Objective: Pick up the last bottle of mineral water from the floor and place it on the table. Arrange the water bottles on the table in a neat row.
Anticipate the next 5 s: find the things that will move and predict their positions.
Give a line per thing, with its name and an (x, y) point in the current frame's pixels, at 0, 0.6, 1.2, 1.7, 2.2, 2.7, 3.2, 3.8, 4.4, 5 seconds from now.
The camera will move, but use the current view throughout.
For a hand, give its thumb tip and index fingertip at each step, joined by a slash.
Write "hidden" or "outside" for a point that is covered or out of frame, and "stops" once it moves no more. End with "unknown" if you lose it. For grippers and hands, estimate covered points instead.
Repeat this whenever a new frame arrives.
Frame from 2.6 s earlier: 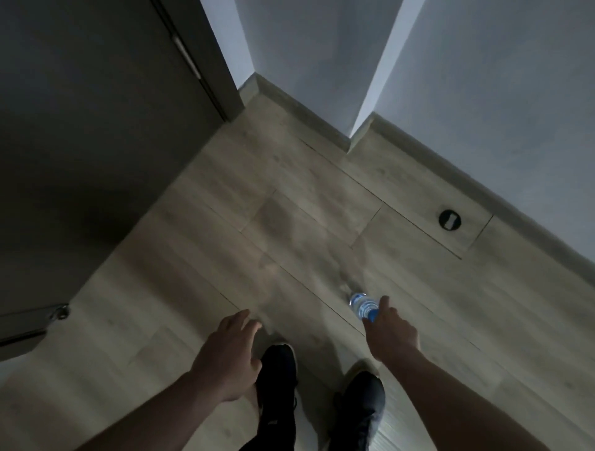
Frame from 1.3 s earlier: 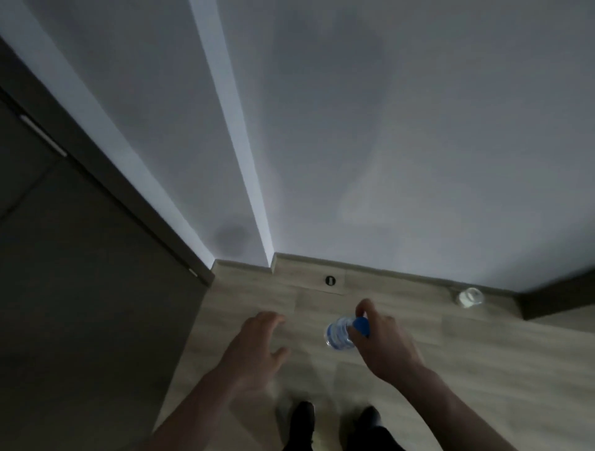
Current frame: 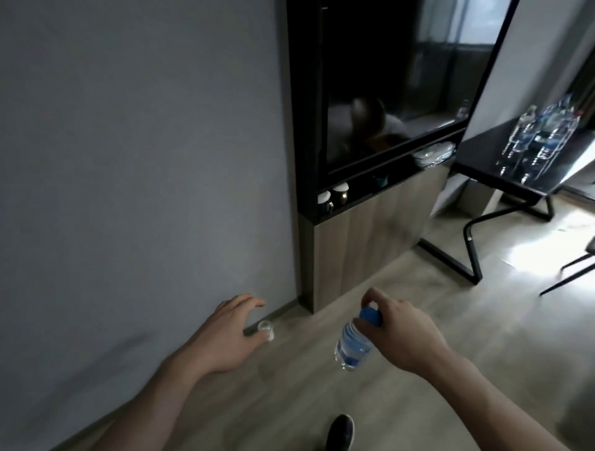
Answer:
blue-capped water bottle: (355, 342) (458, 250) (562, 221) (584, 188) outside outside (563, 160) (541, 165) (541, 166) (536, 166)
left hand: (271, 331)/(266, 303) (421, 220)/(419, 207) (517, 197)/(507, 187) (530, 173)/(521, 166) outside/(587, 131) outside/(582, 144) (569, 139)/(559, 138) (563, 138)/(554, 136) (566, 137)/(562, 135) (563, 138)/(565, 132)
right hand: (354, 319)/(366, 312) (478, 213)/(489, 211) (588, 181)/outside outside outside outside (587, 130)/(587, 130) (563, 138)/(559, 138) (590, 131)/(581, 130) outside/(587, 115)

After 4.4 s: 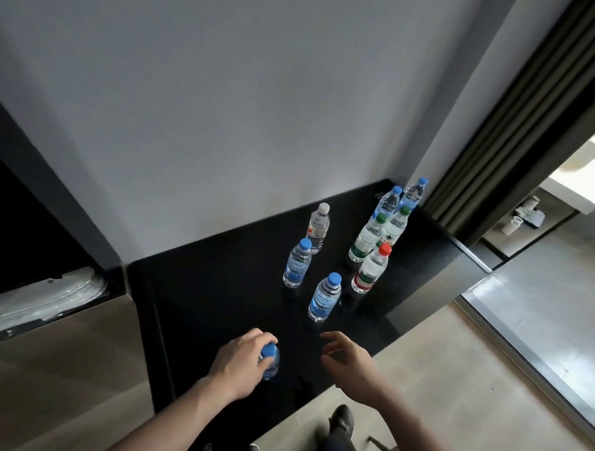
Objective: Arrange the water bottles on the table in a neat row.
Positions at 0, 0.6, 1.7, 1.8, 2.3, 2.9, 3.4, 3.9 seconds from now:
left hand: (273, 353)/(279, 338) (284, 341)/(289, 330) (392, 228)/(385, 218) (398, 224)/(391, 215) (428, 198)/(420, 190) (404, 184)/(392, 179) (402, 182)/(396, 181) (395, 179)/(389, 176)
right hand: (323, 356)/(319, 336) (376, 299)/(365, 284) (430, 224)/(420, 216) (435, 218)/(426, 211) (448, 183)/(440, 171) (428, 177)/(423, 174) (433, 178)/(420, 173) (420, 168)/(413, 163)

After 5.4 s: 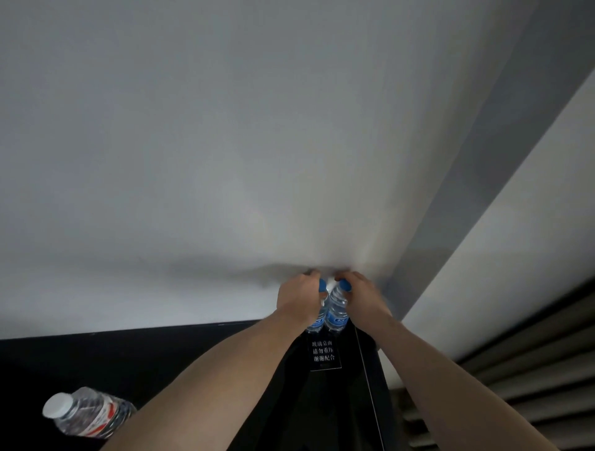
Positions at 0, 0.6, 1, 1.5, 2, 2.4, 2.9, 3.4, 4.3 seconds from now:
green-capped water bottle: outside outside outside outside outside outside outside (202, 405) (250, 318)
green-capped water bottle: outside outside outside outside outside outside outside (259, 393) (289, 317)
left hand: (314, 291)/(315, 285) (314, 301)/(314, 288) (188, 444)/(195, 418) outside outside outside outside (168, 404)/(166, 397) (230, 303)/(236, 301)
right hand: (350, 302)/(335, 280) (353, 312)/(344, 276) (284, 436)/(278, 399) outside outside outside outside (247, 396)/(241, 372) (289, 303)/(278, 289)

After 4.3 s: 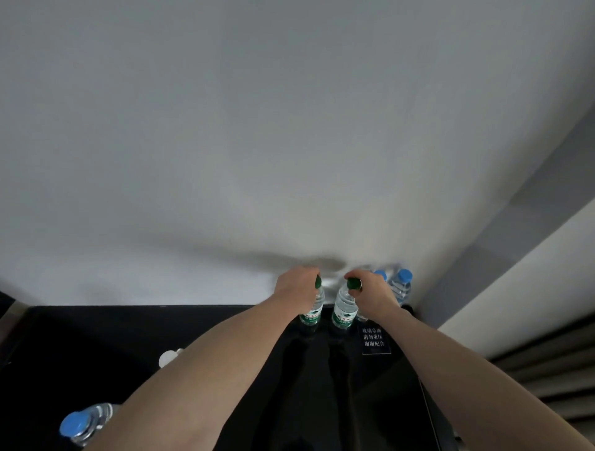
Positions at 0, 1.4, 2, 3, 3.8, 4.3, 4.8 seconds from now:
white-capped water bottle: (172, 359) (172, 359) (172, 359) (184, 379) (175, 411) (165, 441) (170, 434)
left hand: (308, 286)/(314, 284) (269, 379)/(278, 352) outside (148, 388)/(169, 352) (139, 427)/(137, 413) (136, 450)/(137, 428) (144, 445)/(138, 426)
right hand: (357, 290)/(346, 277) (347, 391)/(338, 363) outside outside outside outside outside

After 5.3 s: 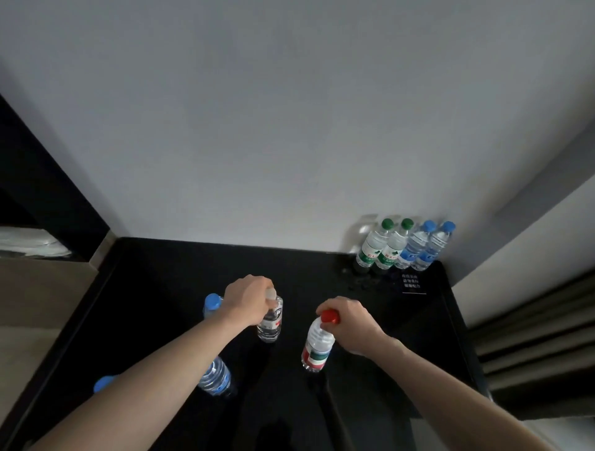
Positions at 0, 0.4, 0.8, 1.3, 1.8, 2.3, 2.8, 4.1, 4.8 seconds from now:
white-capped water bottle: (271, 318) (273, 313) (280, 294) (295, 265) (320, 245) (335, 241) stops
red-capped water bottle: (319, 342) (339, 274) (348, 255) (353, 242) stops
left hand: (275, 298)/(271, 292) (280, 284)/(270, 290) (285, 270)/(274, 277) (304, 240)/(295, 245) (330, 220)/(323, 221) (349, 216)/(340, 216) (340, 221)/(345, 213) (342, 218)/(345, 211) (288, 340)/(296, 317)
right hand: (323, 321)/(317, 312) (349, 256)/(342, 249) (354, 236)/(351, 229) (360, 223)/(358, 217) (364, 219)/(359, 213) (364, 220)/(358, 213) (365, 220)/(357, 213) (373, 225)/(365, 212) (351, 314)/(343, 285)

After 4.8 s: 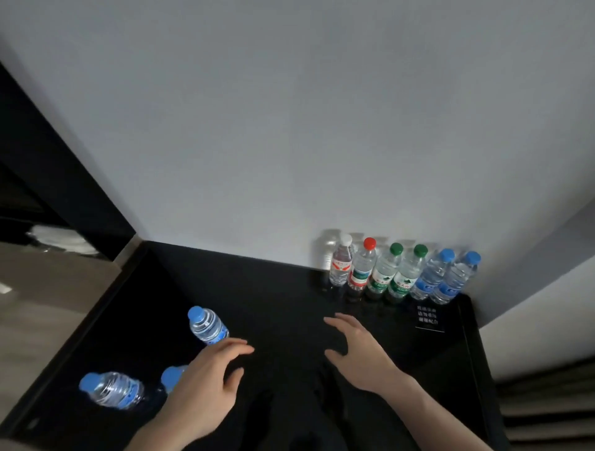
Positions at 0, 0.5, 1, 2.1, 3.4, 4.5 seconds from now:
blue-capped water bottle: (176, 379) (176, 379) (176, 379) (146, 365) (150, 360) (207, 342)
blue-capped water bottle: (209, 327) (209, 327) (209, 327) (200, 332) (201, 365) (259, 335)
left hand: (248, 368)/(260, 345) (139, 393)/(150, 365) (140, 402)/(154, 364) (118, 355)/(125, 343) (137, 344)/(135, 334) (197, 328)/(197, 315)
right hand: (328, 349)/(326, 314) (229, 399)/(232, 356) (182, 444)/(198, 396) (174, 341)/(181, 309) (176, 356)/(178, 340) (255, 320)/(253, 308)

